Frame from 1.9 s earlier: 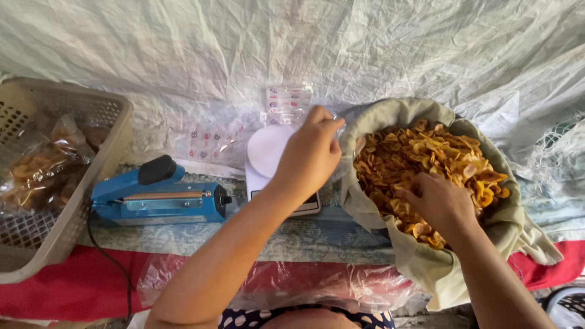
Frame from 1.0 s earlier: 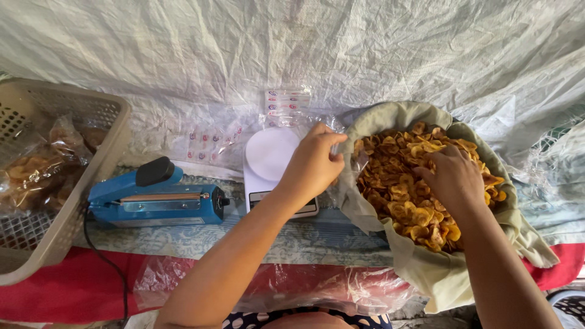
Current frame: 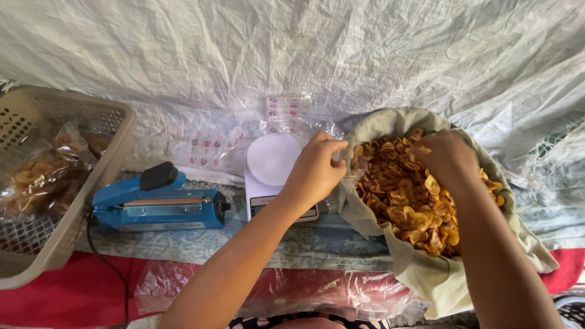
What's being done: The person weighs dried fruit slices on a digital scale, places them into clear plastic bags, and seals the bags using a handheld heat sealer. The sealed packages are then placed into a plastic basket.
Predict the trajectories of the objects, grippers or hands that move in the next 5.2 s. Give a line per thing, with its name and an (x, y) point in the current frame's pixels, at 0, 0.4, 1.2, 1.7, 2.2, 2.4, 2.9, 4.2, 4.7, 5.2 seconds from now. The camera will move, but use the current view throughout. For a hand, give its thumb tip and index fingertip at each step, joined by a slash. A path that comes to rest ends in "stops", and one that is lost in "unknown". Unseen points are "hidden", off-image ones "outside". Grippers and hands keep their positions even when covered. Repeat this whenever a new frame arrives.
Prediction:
yellow dried fruit slice: hidden hidden hidden hidden (384, 160) (370, 167) hidden hidden hidden hidden
left hand: (343, 164)/(346, 145) (346, 167)/(350, 147) (344, 166)/(346, 147) (352, 171)/(357, 153) (355, 184)/(357, 159) (351, 176)/(354, 155) (352, 180)/(354, 162) (346, 169)/(348, 148) (346, 167)/(349, 148) (356, 173)/(356, 152)
right hand: (411, 153)/(416, 148) (433, 153)/(433, 151) (401, 185)/(404, 182) (400, 184)/(408, 178) (392, 161)/(397, 156) (377, 164)/(378, 156) (389, 159)/(391, 155) (390, 133)/(391, 127) (394, 143)/(391, 136) (389, 163)/(385, 162)

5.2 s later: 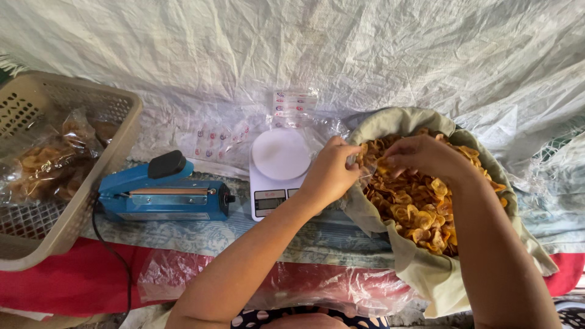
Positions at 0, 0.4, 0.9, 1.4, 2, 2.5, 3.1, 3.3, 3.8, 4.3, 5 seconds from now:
small clear plastic bag: (363, 168) (361, 174) (357, 169) (340, 161) (356, 165) (343, 167) (353, 171) stops
left hand: (358, 171)/(359, 150) (353, 170)/(359, 149) (349, 168)/(353, 147) (339, 154)/(341, 136) (350, 165)/(351, 145) (341, 160)/(344, 142) (348, 171)/(353, 152) stops
right hand: (390, 162)/(386, 161) (398, 149)/(390, 148) (369, 147)/(365, 138) (381, 155)/(386, 148) (387, 139)/(379, 129) (388, 186)/(385, 181) (387, 189)/(387, 185) (392, 187)/(390, 184) (371, 160)/(369, 153) (393, 185)/(392, 179) (410, 190)/(409, 190)

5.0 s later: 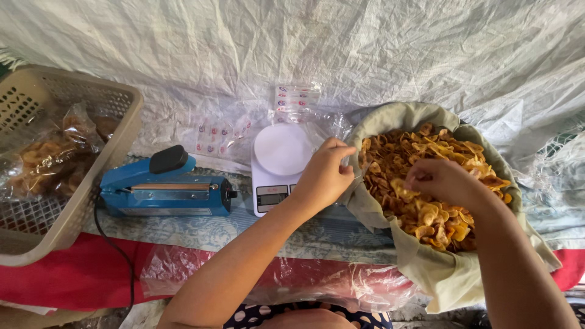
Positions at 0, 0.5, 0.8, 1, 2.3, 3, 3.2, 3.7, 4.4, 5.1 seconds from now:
small clear plastic bag: (355, 169) (353, 169) (353, 170) (357, 170) (359, 171) (340, 164) (340, 163) (351, 167) (347, 165) (346, 165)
yellow dried fruit slice: hidden hidden (401, 165) (382, 151) hidden hidden hidden hidden hidden hidden
left hand: (350, 168)/(354, 149) (349, 169)/(352, 150) (350, 173)/(353, 152) (352, 173)/(353, 152) (353, 174)/(358, 152) (339, 160)/(341, 139) (341, 161)/(344, 139) (350, 169)/(353, 148) (347, 164)/(348, 143) (347, 166)/(348, 145)
right hand: (414, 187)/(413, 186) (409, 178)/(406, 171) (411, 168)/(405, 160) (391, 160)/(387, 149) (392, 168)/(388, 150) (378, 147)/(376, 141) (400, 196)/(393, 181) (378, 150)/(376, 140) (399, 191)/(396, 174) (417, 165)/(407, 154)

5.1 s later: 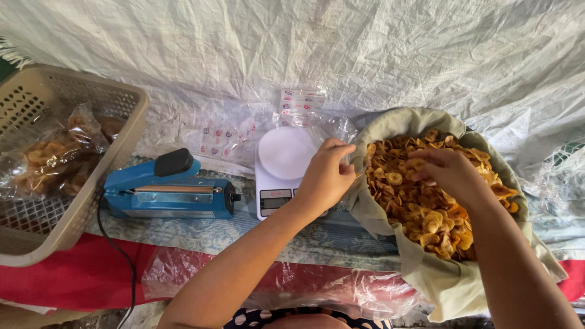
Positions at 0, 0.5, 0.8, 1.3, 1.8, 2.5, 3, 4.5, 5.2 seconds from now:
small clear plastic bag: (352, 167) (353, 166) (352, 164) (355, 165) (321, 164) (316, 149) (322, 150) (338, 166) (323, 158)
left hand: (353, 168)/(354, 147) (354, 172)/(356, 153) (354, 171)/(356, 147) (355, 171)/(357, 149) (314, 151)/(320, 147) (293, 140)/(301, 127) (312, 140)/(316, 130) (330, 160)/(334, 148) (315, 149)/(319, 136)
right hand: (422, 169)/(413, 157) (384, 152)/(378, 135) (410, 178)/(412, 171) (396, 154)/(395, 147) (346, 147)/(348, 143) (337, 137)/(333, 135) (400, 175)/(388, 163) (359, 155)/(350, 145) (393, 182)/(393, 174)

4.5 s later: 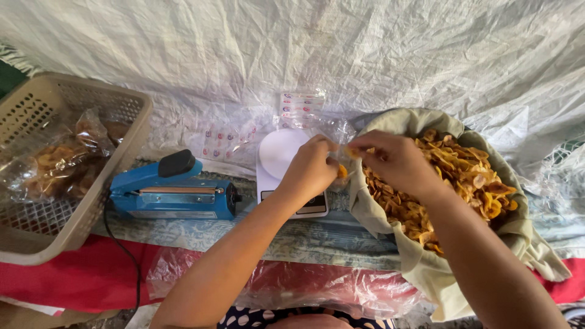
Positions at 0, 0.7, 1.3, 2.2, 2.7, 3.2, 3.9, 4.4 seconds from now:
small clear plastic bag: (338, 167) (323, 159) (326, 163) (312, 150) (295, 151) (291, 152) (298, 153) (306, 157)
left hand: (330, 161)/(334, 149) (315, 150)/(319, 137) (318, 152)/(317, 138) (299, 141)/(308, 122) (284, 159)/(287, 146) (285, 175)/(291, 165) (296, 178)/(298, 167) (298, 145)/(303, 135)
right hand: (358, 156)/(350, 146) (393, 183)/(393, 176) (341, 145)/(343, 139) (312, 144)/(319, 124) (307, 145)/(308, 139) (343, 148)/(341, 143) (398, 183)/(393, 178) (410, 176)/(403, 167)

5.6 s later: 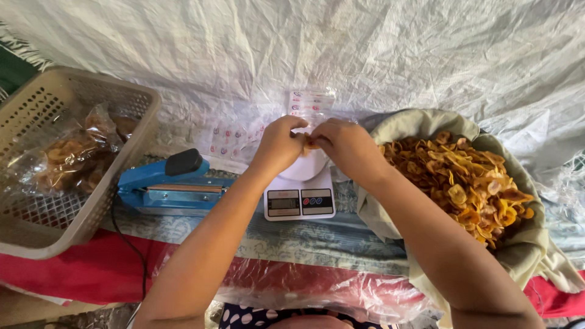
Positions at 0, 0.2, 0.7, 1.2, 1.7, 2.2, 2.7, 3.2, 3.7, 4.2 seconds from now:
small clear plastic bag: (309, 145) (307, 148) (293, 149) (292, 153) (292, 151) (293, 154) (289, 156) (288, 157) (289, 151) (308, 156)
left hand: (302, 136)/(304, 125) (300, 137)/(304, 128) (291, 161)/(294, 155) (289, 179)/(291, 170) (292, 177)/(295, 166) (287, 170)/(291, 162) (271, 163)/(275, 149) (275, 185)/(288, 174) (284, 175)/(285, 165) (284, 164)/(287, 155)
right hand: (316, 140)/(313, 136) (310, 137)/(305, 129) (344, 140)/(344, 136) (389, 150)/(383, 147) (413, 177)/(407, 171) (386, 178)/(383, 173) (305, 161)/(303, 155) (329, 189)/(330, 186) (312, 191)/(300, 165) (335, 159)/(337, 158)

